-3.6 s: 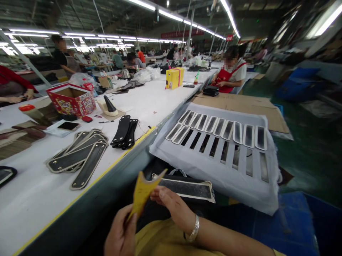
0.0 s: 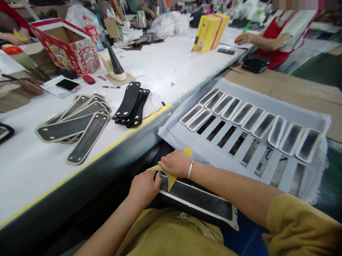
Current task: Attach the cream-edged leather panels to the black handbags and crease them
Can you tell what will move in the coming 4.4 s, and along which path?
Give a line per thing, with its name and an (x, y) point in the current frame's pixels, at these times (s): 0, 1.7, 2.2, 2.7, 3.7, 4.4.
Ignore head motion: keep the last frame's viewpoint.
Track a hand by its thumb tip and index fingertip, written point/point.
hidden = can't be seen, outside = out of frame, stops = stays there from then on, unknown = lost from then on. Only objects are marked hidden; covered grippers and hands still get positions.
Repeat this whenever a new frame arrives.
black handbag with cream-edged base: (194, 201) (201, 200) (197, 197) (196, 197) (193, 197) (192, 200)
yellow forked creasing tool: (171, 169) (169, 160) (166, 159) (168, 159) (179, 168) (174, 167)
left hand: (159, 174)/(158, 180) (158, 182)/(163, 179) (155, 180)/(160, 178) unknown
right hand: (159, 164)/(165, 164) (156, 170)/(162, 166) (153, 169)/(159, 165) (154, 168)/(160, 165) (167, 159)/(174, 163) (159, 163)/(168, 164)

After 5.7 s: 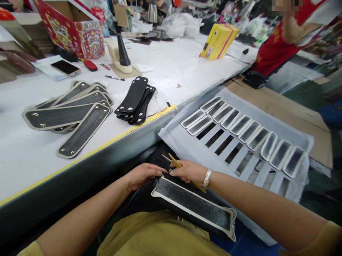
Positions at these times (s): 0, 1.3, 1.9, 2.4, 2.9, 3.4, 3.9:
yellow forked creasing tool: (182, 171) (175, 170) stops
right hand: (169, 173)/(169, 168) (160, 176)/(165, 173) stops

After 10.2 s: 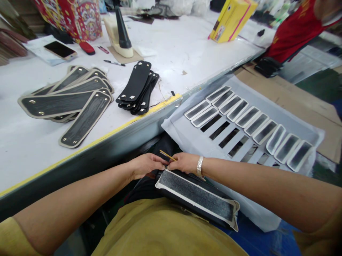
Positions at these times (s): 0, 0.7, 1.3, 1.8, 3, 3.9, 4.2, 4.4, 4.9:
yellow forked creasing tool: (178, 161) (178, 161) (178, 161) (178, 162) (177, 162) (175, 163) (171, 162) (179, 156) (167, 140)
left hand: (167, 170)/(171, 166) (167, 170)/(171, 166) (166, 170)/(171, 166) (167, 170)/(171, 166) (164, 172)/(168, 165) (165, 172)/(170, 165) (166, 172)/(171, 165) (164, 171)/(169, 163) (157, 160)/(168, 162)
right hand: (166, 169)/(173, 170) (166, 169)/(172, 168) (166, 169)/(172, 168) (166, 169)/(171, 171) (167, 170)/(167, 164) (168, 171)/(168, 165) (167, 171)/(168, 163) (169, 163)/(167, 155) (167, 125)/(153, 134)

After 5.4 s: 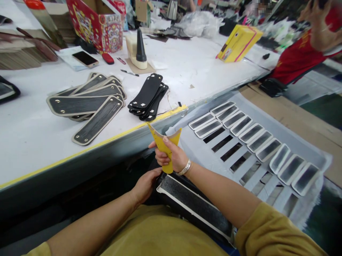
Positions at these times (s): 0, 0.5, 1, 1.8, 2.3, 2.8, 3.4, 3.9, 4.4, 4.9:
black handbag with cream-edged base: (194, 204) (194, 208) (193, 208) (167, 177) (173, 183) (179, 188) (197, 208) (198, 209) (198, 214) (195, 204)
yellow forked creasing tool: (166, 148) (160, 158) (175, 153) (178, 157) (178, 153) (187, 173) (179, 172) (180, 172) (185, 187) (200, 163)
left hand: (163, 172)/(171, 168) (166, 174)/(171, 177) (164, 174)/(170, 169) (164, 171)/(172, 171) (170, 171)/(167, 173) (173, 175)/(172, 174) (153, 157)/(170, 163) (167, 170)/(173, 171) (172, 178)/(177, 171) (168, 173)/(174, 171)
right hand: (164, 136)/(152, 147) (155, 157)/(144, 163) (173, 142)/(165, 150) (175, 143)/(168, 150) (165, 152)/(163, 156) (185, 161)/(181, 169) (168, 161)/(176, 166) (165, 164)/(173, 167) (171, 173)/(179, 179) (199, 147)/(191, 164)

